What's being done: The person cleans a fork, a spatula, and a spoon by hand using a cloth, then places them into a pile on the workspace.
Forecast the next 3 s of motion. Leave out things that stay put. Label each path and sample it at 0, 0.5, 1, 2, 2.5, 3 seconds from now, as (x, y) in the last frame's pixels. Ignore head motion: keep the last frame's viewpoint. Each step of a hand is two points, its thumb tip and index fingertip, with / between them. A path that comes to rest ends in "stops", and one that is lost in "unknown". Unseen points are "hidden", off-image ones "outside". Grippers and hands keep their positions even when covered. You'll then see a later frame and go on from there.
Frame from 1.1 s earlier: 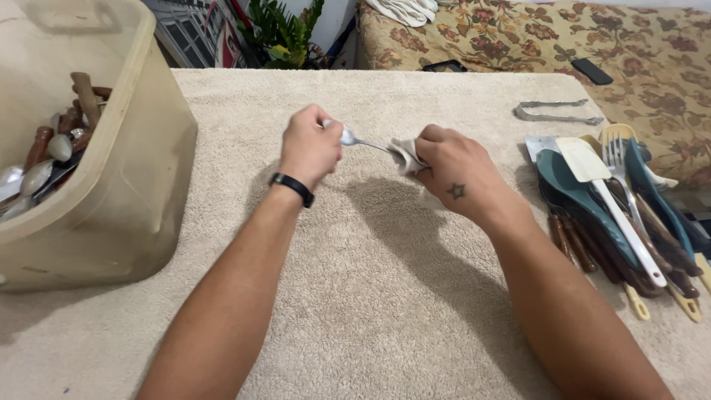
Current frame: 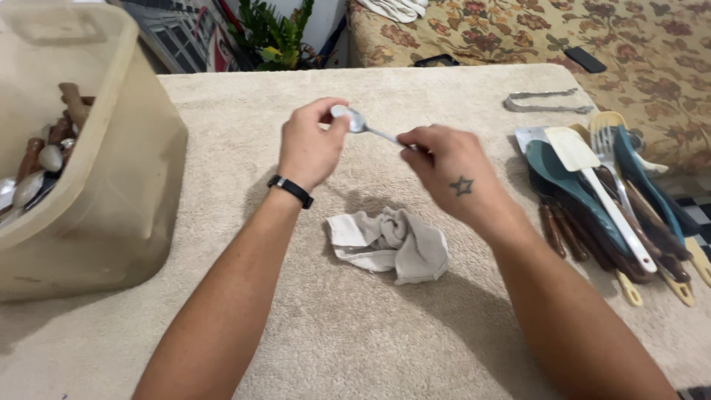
metal spoon: (375, 131) (574, 165) (601, 194) hidden hidden hidden
left hand: (343, 114)/(345, 101) (537, 146)/(537, 117) (560, 190)/(567, 151) (251, 118)/(247, 85) outside outside
right hand: (403, 154)/(400, 145) (592, 199)/(601, 185) (605, 231)/(611, 218) (319, 103)/(332, 97) outside (48, 159)/outside

